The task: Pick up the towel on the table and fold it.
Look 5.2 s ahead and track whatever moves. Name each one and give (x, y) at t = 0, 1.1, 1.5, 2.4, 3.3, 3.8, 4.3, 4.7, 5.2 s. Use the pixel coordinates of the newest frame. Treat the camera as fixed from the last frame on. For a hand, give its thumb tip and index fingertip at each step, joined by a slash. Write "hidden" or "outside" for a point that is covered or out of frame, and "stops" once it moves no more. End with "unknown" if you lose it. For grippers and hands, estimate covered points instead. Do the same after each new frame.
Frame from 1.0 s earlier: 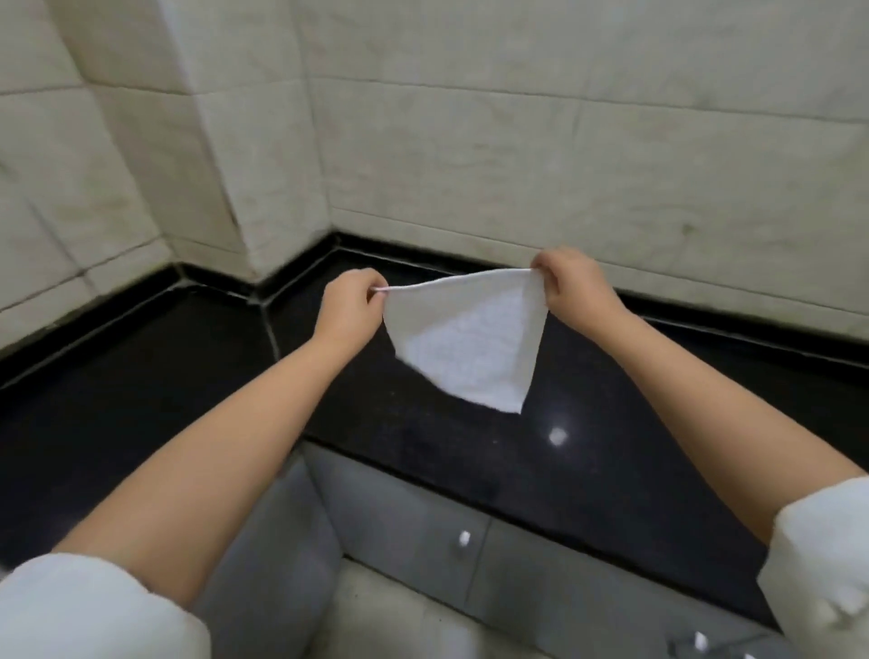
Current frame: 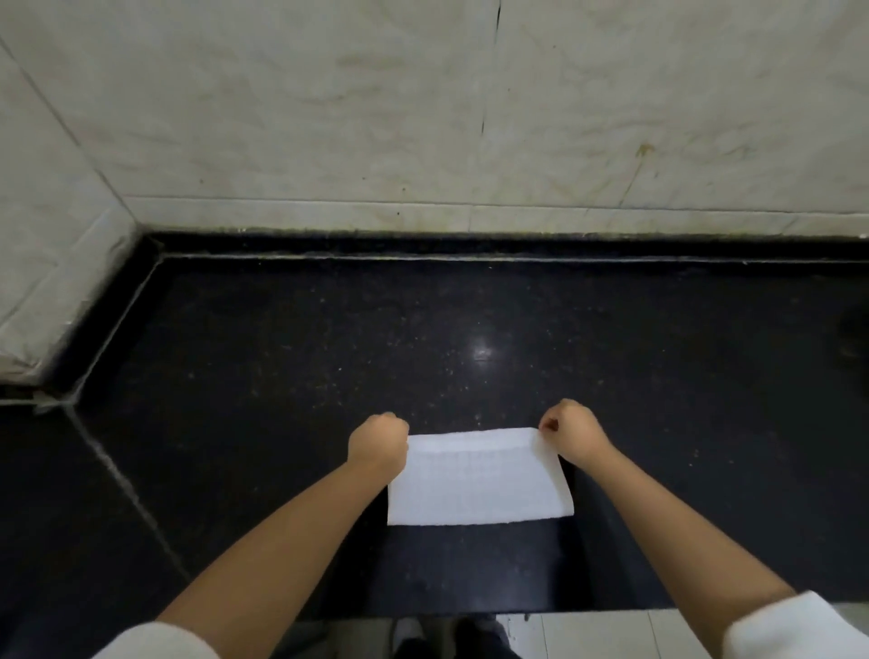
white towel: (477, 477) (470, 475) (477, 344) (460, 447) (417, 449) (414, 451) (441, 459) (755, 552) outside
left hand: (398, 435)/(396, 432) (387, 438)/(391, 434) (379, 372)/(377, 366) (442, 450)/(419, 408) (325, 499)/(310, 472) (373, 501)/(374, 486) (411, 499)/(408, 512) (751, 526)/(717, 510) outside
right hand: (552, 424)/(543, 430) (544, 426)/(531, 429) (570, 357)/(565, 352) (540, 466)/(550, 475) (403, 504)/(394, 494) (452, 495)/(434, 484) (477, 479)/(457, 460) (753, 580)/(760, 544) outside

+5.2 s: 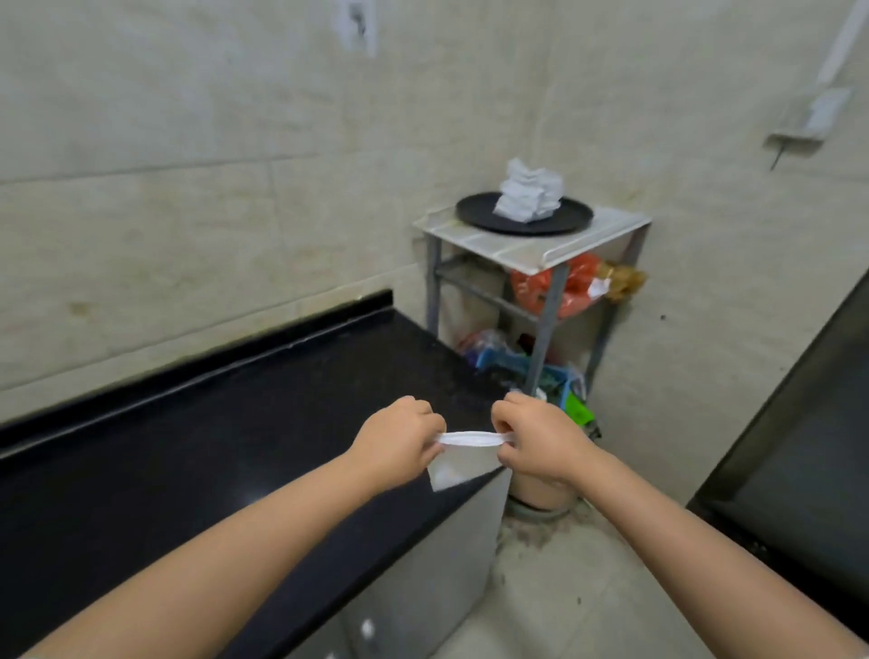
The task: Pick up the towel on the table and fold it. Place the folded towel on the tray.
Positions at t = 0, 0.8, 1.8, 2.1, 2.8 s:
white towel: (467, 457) (572, 177) (540, 166) (525, 173) (514, 176)
left hand: (447, 434)/(440, 426) (552, 159)/(547, 158) (542, 170)/(535, 168) (524, 162)/(507, 182) (512, 186)/(513, 194)
right hand: (501, 440)/(506, 437) (591, 163)/(599, 150) (553, 174)/(550, 177) (532, 176)/(526, 186) (525, 171)/(516, 185)

